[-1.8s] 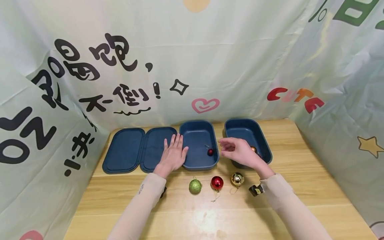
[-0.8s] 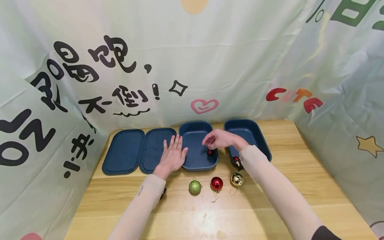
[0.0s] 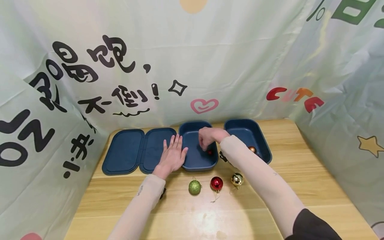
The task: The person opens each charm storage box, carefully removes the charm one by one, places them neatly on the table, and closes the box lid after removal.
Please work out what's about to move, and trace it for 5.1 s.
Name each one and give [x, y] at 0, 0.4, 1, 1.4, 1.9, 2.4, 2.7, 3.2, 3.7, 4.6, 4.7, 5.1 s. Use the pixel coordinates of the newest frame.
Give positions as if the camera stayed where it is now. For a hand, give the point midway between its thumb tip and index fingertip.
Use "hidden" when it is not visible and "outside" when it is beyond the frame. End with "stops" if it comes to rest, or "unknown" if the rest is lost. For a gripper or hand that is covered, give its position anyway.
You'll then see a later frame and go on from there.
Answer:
small dark red ball ornament: [210, 153] [210, 153] [210, 152] [210, 154] [207, 162] [201, 163] [198, 163] [197, 161] [197, 161] [201, 154] [202, 154] [207, 155]
right hand: [207, 150] [206, 150] [208, 150] [206, 153] [205, 159] [203, 163] [200, 161] [201, 162] [201, 162] [205, 155] [206, 155] [211, 155]

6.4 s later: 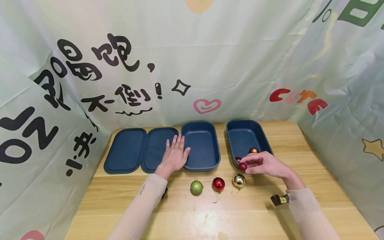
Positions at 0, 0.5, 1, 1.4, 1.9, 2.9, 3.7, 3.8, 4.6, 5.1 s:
small dark red ball ornament: [242, 167] [255, 176] [259, 180] [257, 183] [257, 184] [257, 186] [259, 189] stops
right hand: [247, 168] [260, 178] [263, 182] [262, 185] [261, 186] [261, 186] [262, 185] [262, 184] [259, 157] [248, 154]

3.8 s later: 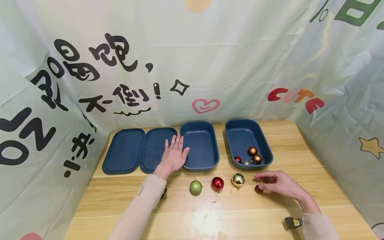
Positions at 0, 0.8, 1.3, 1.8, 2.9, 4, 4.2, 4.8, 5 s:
medium shiny red ball ornament: [238, 160] [238, 160] [238, 160] [238, 160] [239, 158] [241, 156] [243, 156] [246, 162] [243, 168]
right hand: [261, 183] [257, 156] [247, 153] [244, 157] [241, 161] [245, 158] [246, 158] [249, 166] [246, 171]

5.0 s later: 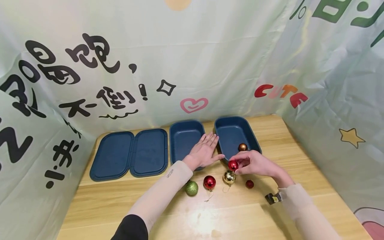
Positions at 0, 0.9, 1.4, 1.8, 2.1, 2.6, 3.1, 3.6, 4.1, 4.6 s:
medium shiny red ball ornament: [233, 165] [209, 195] [199, 207] [196, 212] stops
right hand: [236, 168] [211, 199] [202, 212] [198, 218] [197, 217] [197, 217] [198, 217] [198, 217] [204, 213] [234, 169]

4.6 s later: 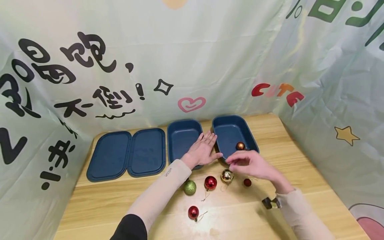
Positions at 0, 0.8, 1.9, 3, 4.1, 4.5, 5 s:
right hand: [232, 167] [239, 151] [238, 157] [235, 159] [241, 153] stops

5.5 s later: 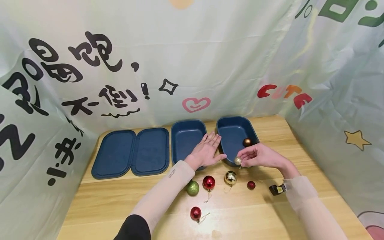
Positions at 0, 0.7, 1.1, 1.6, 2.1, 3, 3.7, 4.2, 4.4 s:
small gold glitter ball ornament: [238, 161] [229, 181] [222, 195] [215, 206] stops
right hand: [244, 162] [235, 183] [227, 198] [220, 209] [220, 211] [221, 211] [222, 209] [233, 185] [238, 169]

